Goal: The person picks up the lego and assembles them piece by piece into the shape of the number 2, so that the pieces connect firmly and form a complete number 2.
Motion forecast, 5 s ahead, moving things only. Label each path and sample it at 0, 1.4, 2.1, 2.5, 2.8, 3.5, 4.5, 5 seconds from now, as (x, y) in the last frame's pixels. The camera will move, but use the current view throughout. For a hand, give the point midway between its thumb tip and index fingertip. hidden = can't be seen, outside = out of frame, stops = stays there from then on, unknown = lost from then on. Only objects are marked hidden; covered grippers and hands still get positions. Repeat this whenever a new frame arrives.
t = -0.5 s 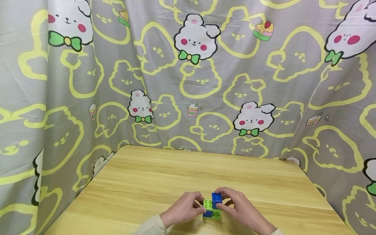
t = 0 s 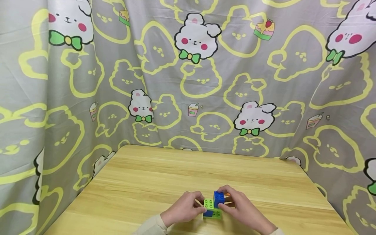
right hand: (217, 200) (220, 197) (219, 199) (219, 198) (219, 199) (219, 199) (227, 183) (231, 178)

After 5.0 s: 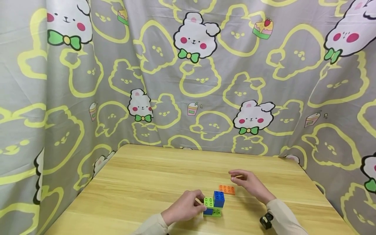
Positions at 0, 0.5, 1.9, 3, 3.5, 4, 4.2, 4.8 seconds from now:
orange flat lego plate: (227, 190) (226, 189) (226, 182) (220, 180) (215, 189) (216, 192) stops
right hand: (230, 177) (228, 187) (227, 186) (220, 183) (215, 191) (216, 194) stops

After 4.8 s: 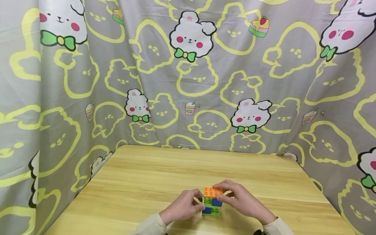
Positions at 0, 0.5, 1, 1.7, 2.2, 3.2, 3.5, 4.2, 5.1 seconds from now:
left hand: (206, 207) (207, 200) (210, 193) (210, 195) (209, 195) (209, 194) (208, 192) (204, 196) (203, 193)
right hand: (215, 194) (216, 191) (215, 191) (215, 191) (214, 192) (215, 190) (219, 186) (219, 195) (218, 193)

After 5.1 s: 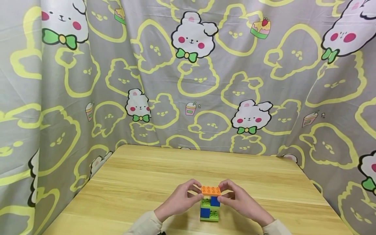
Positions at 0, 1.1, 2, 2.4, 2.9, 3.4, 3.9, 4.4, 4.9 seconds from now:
blue square lego brick: (215, 200) (214, 195) stops
left hand: (204, 194) (204, 192) (202, 194) (202, 194) (202, 195) (202, 196) (202, 199) (203, 201) (204, 202)

